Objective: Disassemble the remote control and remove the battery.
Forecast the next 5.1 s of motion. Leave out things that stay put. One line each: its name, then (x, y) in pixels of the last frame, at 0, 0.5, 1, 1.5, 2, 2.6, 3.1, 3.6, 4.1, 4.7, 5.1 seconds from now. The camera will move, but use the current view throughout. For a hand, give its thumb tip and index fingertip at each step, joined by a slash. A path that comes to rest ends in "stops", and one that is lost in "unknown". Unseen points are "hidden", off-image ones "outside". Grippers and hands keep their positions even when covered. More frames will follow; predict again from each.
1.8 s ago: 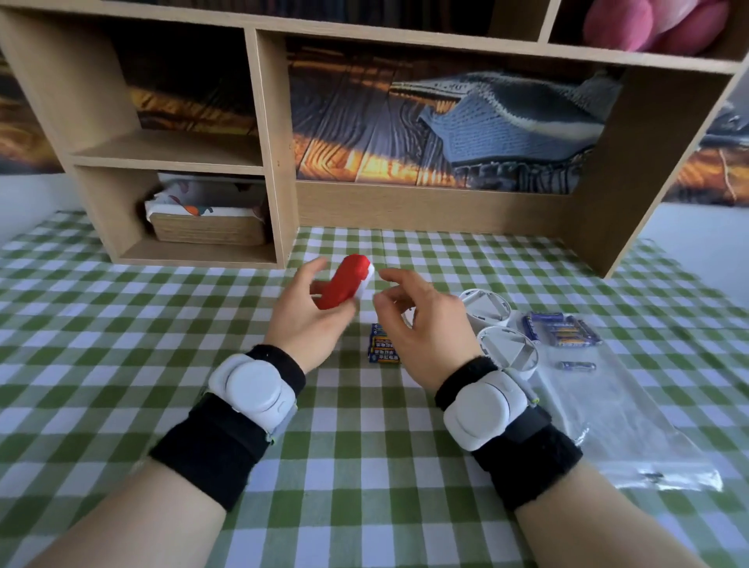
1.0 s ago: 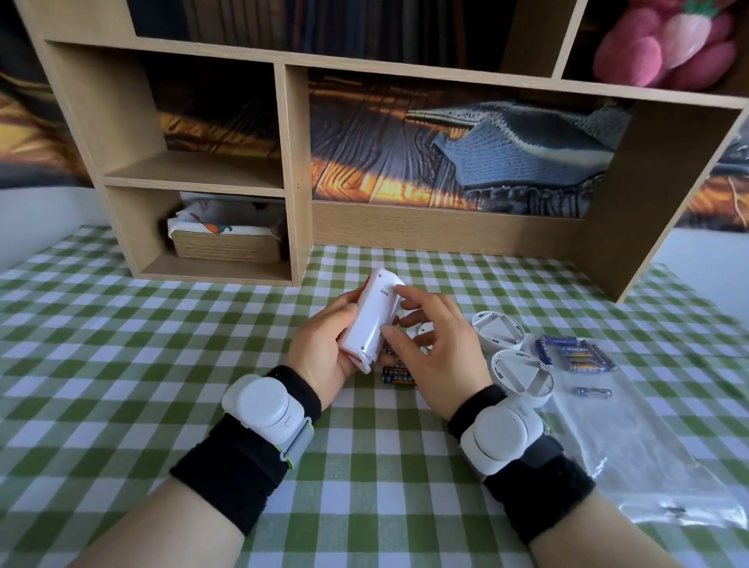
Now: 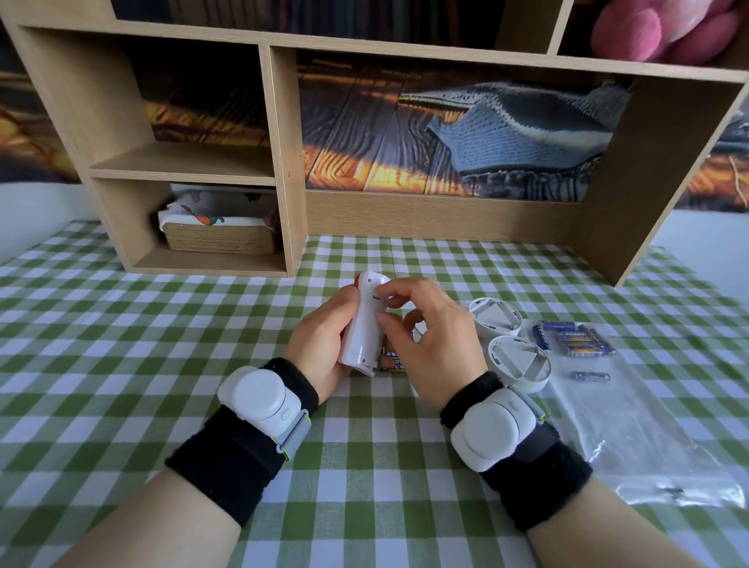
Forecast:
red and white remote control: (365, 322) (367, 325) (362, 319) (356, 317) (358, 319) (365, 329) (369, 382) (365, 393) (363, 402) (364, 393) (375, 390)
white battery cover: (367, 326) (369, 329) (375, 323) (407, 304) (456, 409) (450, 436) stops
black and orange battery: hidden hidden (360, 311) (353, 316) (355, 319) (359, 330) (365, 380) (362, 394) (363, 399) (369, 395) (396, 385)
left hand: (355, 286)/(384, 291) (361, 289)/(377, 288) (346, 284)/(374, 288) (339, 281)/(376, 291) (344, 282)/(381, 296) (355, 291)/(391, 314) (357, 342)/(392, 355) (348, 352)/(385, 352) (350, 352)/(387, 363) (350, 355)/(369, 343) (383, 365)/(372, 331)
right hand: (385, 315)/(378, 292) (384, 314)/(380, 289) (393, 307)/(381, 289) (432, 296)/(429, 294) (478, 403)/(477, 402) (482, 387)/(467, 382) (416, 369)/(406, 355) (371, 417)/(372, 386) (370, 426)/(358, 394) (371, 422)/(373, 408) (389, 408)/(401, 375)

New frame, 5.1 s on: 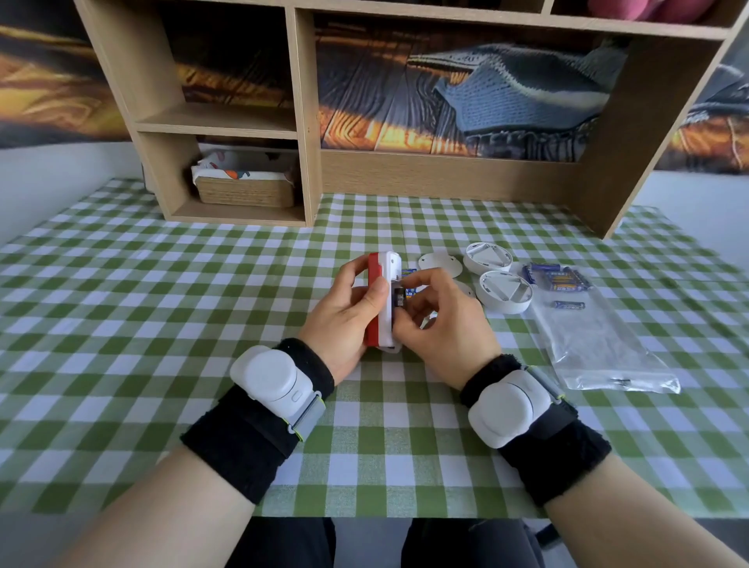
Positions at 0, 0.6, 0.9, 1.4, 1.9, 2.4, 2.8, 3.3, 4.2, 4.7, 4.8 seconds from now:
red and white remote control: (384, 300) (341, 288) (347, 287) (364, 290) (367, 292) (367, 291) (340, 278) (343, 281) (364, 290) stops
black and orange battery: hidden (339, 287) (345, 288) (365, 293) (369, 295) (369, 294) (398, 271) (400, 310) hidden hidden hidden
black and orange battery: hidden hidden hidden hidden hidden hidden (339, 279) (341, 284) (366, 293) stops
left hand: (390, 274)/(381, 256) (323, 264)/(342, 262) (329, 265)/(355, 261) (354, 268)/(378, 254) (357, 269)/(378, 254) (358, 271)/(375, 253) (326, 260)/(336, 247) (328, 265)/(340, 255) (352, 270)/(369, 253) (352, 272)/(364, 250) (353, 272)/(364, 249)
right hand: (394, 312)/(405, 287) (404, 298)/(392, 288) (402, 296)/(393, 291) (363, 301)/(360, 293) (363, 304)/(363, 286) (366, 284)/(375, 276) (412, 273)/(408, 255) (416, 309)/(402, 291) (379, 281)/(366, 257) stops

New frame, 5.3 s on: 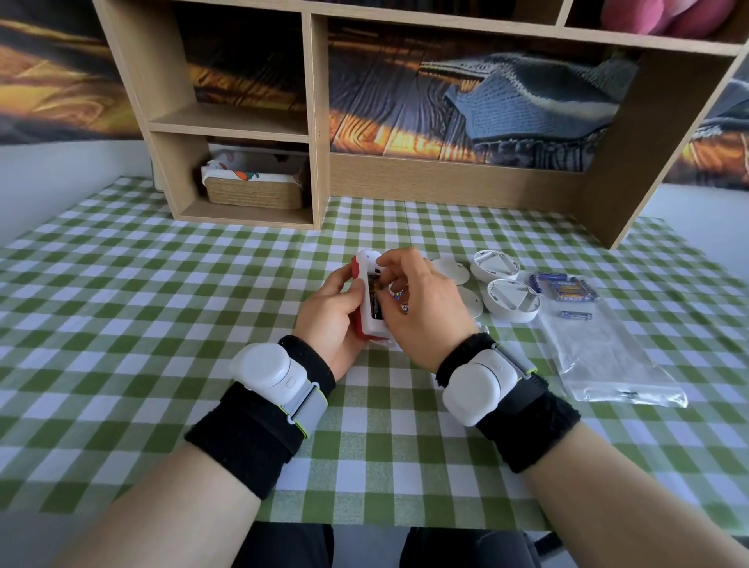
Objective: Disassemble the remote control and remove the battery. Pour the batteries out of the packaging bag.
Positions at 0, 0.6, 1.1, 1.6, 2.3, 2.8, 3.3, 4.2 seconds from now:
red and white remote control: (370, 295) (376, 293) (356, 285) (364, 292) (390, 293) (414, 312) (470, 338) (471, 362)
black and orange battery: (376, 296) (388, 303) (413, 311) (408, 325) hidden hidden hidden hidden
left hand: (364, 281)/(374, 257) (367, 279)/(378, 254) (346, 272)/(359, 257) (356, 273)/(366, 261) (390, 284)/(391, 266) (421, 314)/(406, 278) (496, 363)/(448, 309) (571, 279)/(572, 284)
right hand: (384, 291)/(378, 262) (393, 290)/(386, 275) (428, 304)/(420, 299) (417, 328)/(413, 317) (414, 344)/(415, 295) (459, 342)/(452, 315) (489, 362)/(493, 314) (642, 314)/(620, 297)

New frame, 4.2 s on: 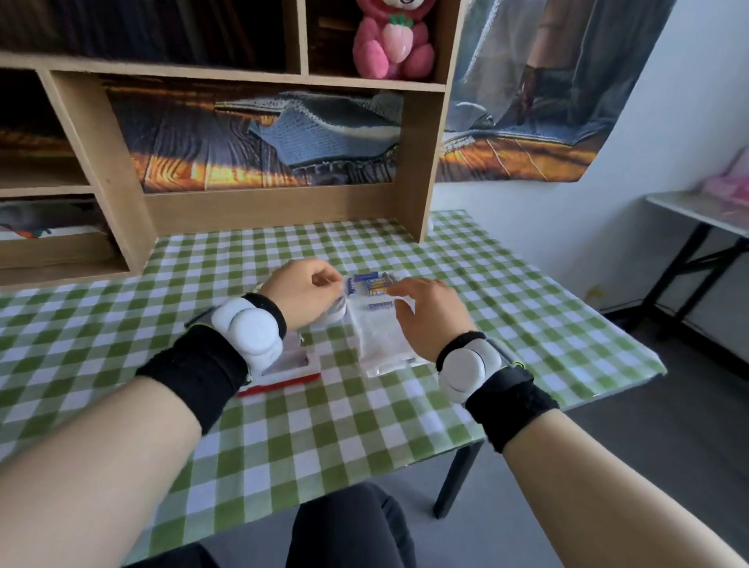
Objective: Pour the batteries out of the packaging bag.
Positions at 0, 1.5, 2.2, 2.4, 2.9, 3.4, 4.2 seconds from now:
clear plastic bag: (382, 328) (376, 256) (367, 251) (370, 244) (394, 226) (400, 226) (405, 189)
bunch of blue batteries: (372, 285) hidden hidden hidden hidden (403, 301) (430, 253)
left hand: (342, 282)/(344, 285) (390, 241)/(390, 244) (376, 236)/(374, 236) (365, 228)/(365, 230) (378, 172)/(392, 172) (420, 173)/(410, 175) (386, 118)/(393, 138)
right hand: (401, 297)/(389, 287) (383, 212)/(397, 248) (392, 228)/(405, 240) (399, 236)/(408, 248) (433, 181)/(440, 173) (454, 167)/(445, 179) (432, 243)/(415, 261)

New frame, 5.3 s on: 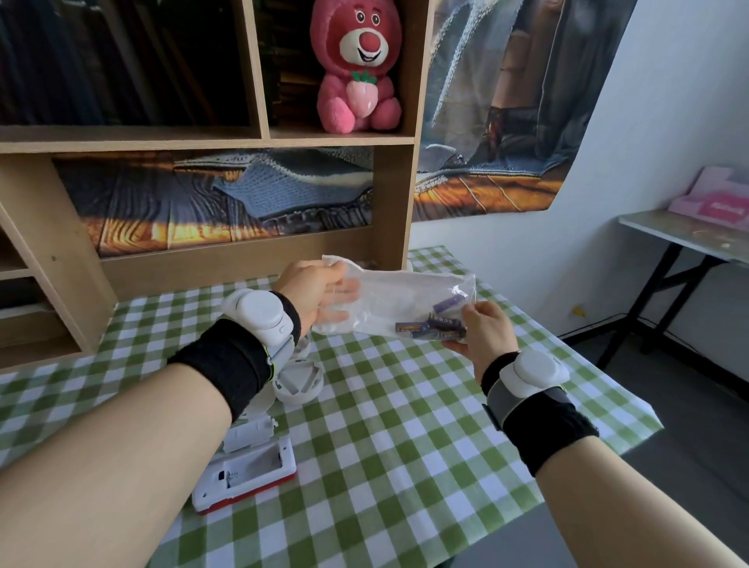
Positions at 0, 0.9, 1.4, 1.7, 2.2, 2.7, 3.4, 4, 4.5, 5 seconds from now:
clear plastic bag: (398, 301) (417, 323) (428, 327) (428, 325) (421, 314) (420, 307) (434, 303) (454, 306) (434, 305) (432, 304)
bunch of blue batteries: (435, 322) (457, 337) (449, 347) (430, 353) (413, 358) (415, 360) (418, 364) (425, 371) (401, 375) (403, 375)
left hand: (343, 266)/(351, 273) (355, 304)/(368, 312) (368, 333)/(372, 332) (368, 344)/(374, 341) (362, 368)/(373, 348) (374, 382)/(375, 350) (388, 384)/(384, 344) (418, 379)/(415, 367) (399, 386)/(394, 359) (398, 374)/(392, 360)
right hand: (464, 307)/(458, 310) (491, 298)/(478, 316) (504, 300)/(498, 320) (499, 292)/(488, 305) (484, 272)/(473, 281) (470, 255)/(462, 260) (484, 241)/(476, 246) (511, 242)/(501, 247) (493, 240)/(484, 245) (493, 241)/(483, 247)

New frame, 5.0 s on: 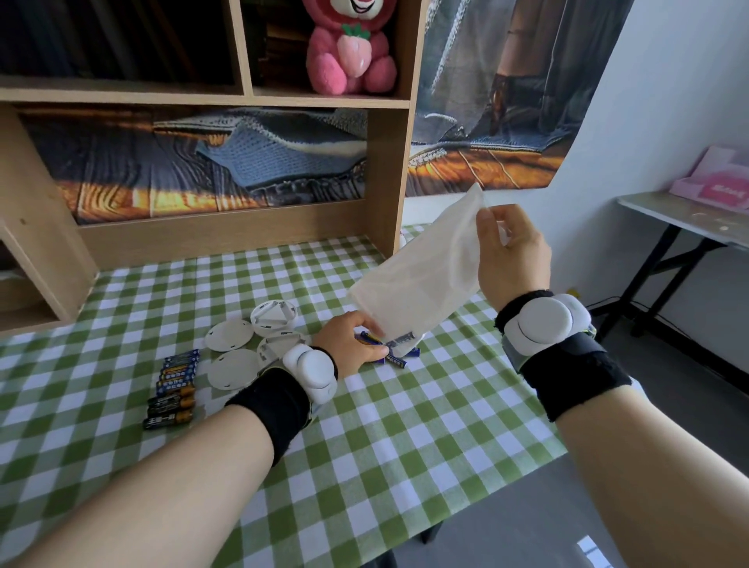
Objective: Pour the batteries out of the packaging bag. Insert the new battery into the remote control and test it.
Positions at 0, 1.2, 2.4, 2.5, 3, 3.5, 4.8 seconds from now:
clear plastic bag: (424, 275) (438, 270) (170, 348) (102, 372) outside outside outside
left hand: (387, 347)/(381, 333) (388, 351)/(384, 323) (121, 304)/(111, 270) (51, 315)/(56, 280) outside (35, 465)/(16, 434) (219, 373)/(227, 374)
right hand: (489, 208)/(479, 216) (522, 216)/(507, 229) (304, 290)/(308, 287) (257, 315)/(260, 317) outside/(15, 475) (19, 449)/(43, 457) (241, 456)/(241, 405)

